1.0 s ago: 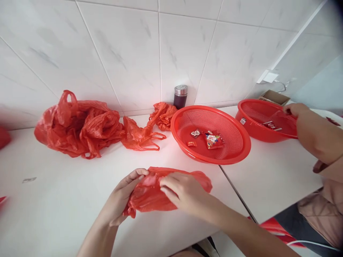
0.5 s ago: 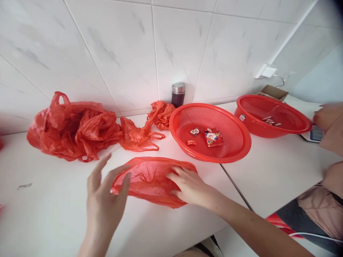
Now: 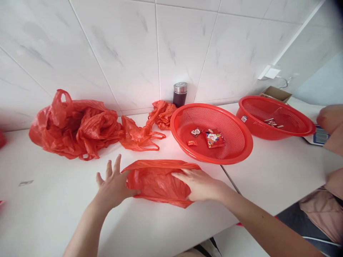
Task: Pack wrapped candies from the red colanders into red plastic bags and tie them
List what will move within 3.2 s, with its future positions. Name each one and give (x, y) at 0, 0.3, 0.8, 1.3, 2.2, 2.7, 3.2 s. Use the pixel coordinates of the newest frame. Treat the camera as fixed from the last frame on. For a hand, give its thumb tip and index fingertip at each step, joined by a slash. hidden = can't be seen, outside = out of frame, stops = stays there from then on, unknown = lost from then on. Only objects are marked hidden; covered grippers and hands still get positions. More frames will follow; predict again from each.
open red plastic bag: (160, 183) (171, 186) (182, 191) (180, 186) (184, 203) (174, 199) (170, 180)
colorful red candy packet: (214, 140) (214, 140) (214, 140) (214, 140) (213, 141) (212, 142) (205, 123)
left hand: (138, 189)/(135, 171) (146, 178)/(150, 173) (152, 175)/(157, 159) (152, 167)/(153, 154) (153, 185)/(160, 165) (146, 183)/(157, 161) (145, 167)/(148, 150)
right hand: (185, 202)/(170, 176) (188, 169)/(177, 160) (193, 144)/(190, 144) (182, 131)/(179, 126) (187, 142)/(179, 139) (209, 142)/(208, 136) (204, 123)/(203, 116)

